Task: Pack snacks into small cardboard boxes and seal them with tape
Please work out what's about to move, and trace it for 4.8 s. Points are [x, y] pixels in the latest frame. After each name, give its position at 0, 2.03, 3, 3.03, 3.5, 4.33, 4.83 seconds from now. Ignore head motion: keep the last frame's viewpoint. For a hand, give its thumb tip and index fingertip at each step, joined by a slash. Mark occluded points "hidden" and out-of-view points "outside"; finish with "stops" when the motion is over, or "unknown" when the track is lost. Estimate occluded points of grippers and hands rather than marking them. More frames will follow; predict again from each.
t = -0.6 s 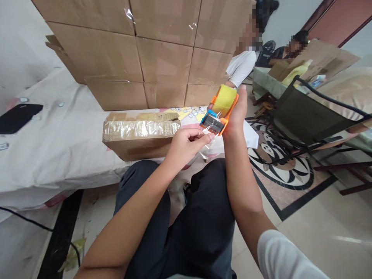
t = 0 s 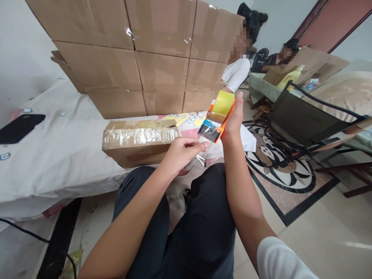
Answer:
orange and blue tape dispenser: [217, 117] [209, 124] [209, 124] [209, 124] [207, 125] stops
left hand: [210, 144]/[205, 152] [210, 142]/[202, 150] [209, 140]/[205, 150] [209, 139]/[205, 150] [206, 138]/[204, 150] [204, 138]/[206, 153] [202, 137]/[205, 151]
right hand: [239, 90]/[219, 100] [215, 103]/[209, 111] [216, 106]/[212, 108] [215, 106]/[211, 108] [212, 109]/[208, 109] [208, 110]/[206, 110] [207, 110]/[205, 110]

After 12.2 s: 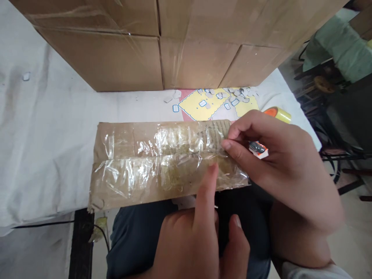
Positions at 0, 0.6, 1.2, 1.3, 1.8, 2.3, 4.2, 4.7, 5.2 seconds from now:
small taped cardboard box: [164, 163] [164, 163] [164, 163] [164, 163] [164, 163] [164, 163] [164, 163] [184, 157] [191, 175]
strip of clear tape: [234, 164] [235, 163] [231, 159] [230, 157] [234, 158] hidden hidden hidden hidden
small blue and white sticker: hidden hidden hidden hidden hidden [202, 105] [242, 156] [224, 154] [216, 188]
left hand: [227, 218]/[213, 163] [214, 223]/[229, 176] [212, 230]/[226, 175] [214, 231]/[226, 177] [242, 242]/[252, 193] [249, 275]/[244, 253] unknown
right hand: [227, 145]/[231, 147] [226, 142]/[227, 145] [214, 137]/[216, 134] [215, 133]/[219, 118] [260, 103]/[255, 103] [200, 111]/[197, 109] [240, 159]/[239, 132] [225, 161]/[223, 128] [215, 183]/[218, 170]

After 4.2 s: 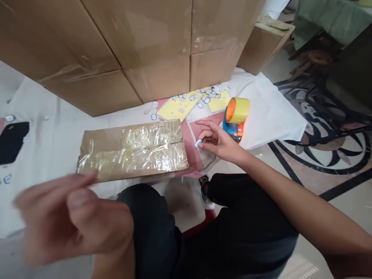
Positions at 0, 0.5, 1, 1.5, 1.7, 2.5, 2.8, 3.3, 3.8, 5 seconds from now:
small taped cardboard box: [134, 151] [137, 150] [130, 158] [123, 152] [121, 155] [144, 122] outside [293, 52] [273, 31] hidden
small blue and white sticker: [198, 143] [186, 146] [177, 173] hidden hidden hidden hidden hidden [281, 58] hidden
right hand: [198, 147]/[195, 125] [186, 151]/[180, 124] [176, 169]/[181, 159] [162, 171]/[173, 159] [159, 171]/[170, 154] [179, 149]/[190, 141] [307, 98]/[314, 97] [276, 97]/[282, 92] [219, 99]/[219, 100] unknown

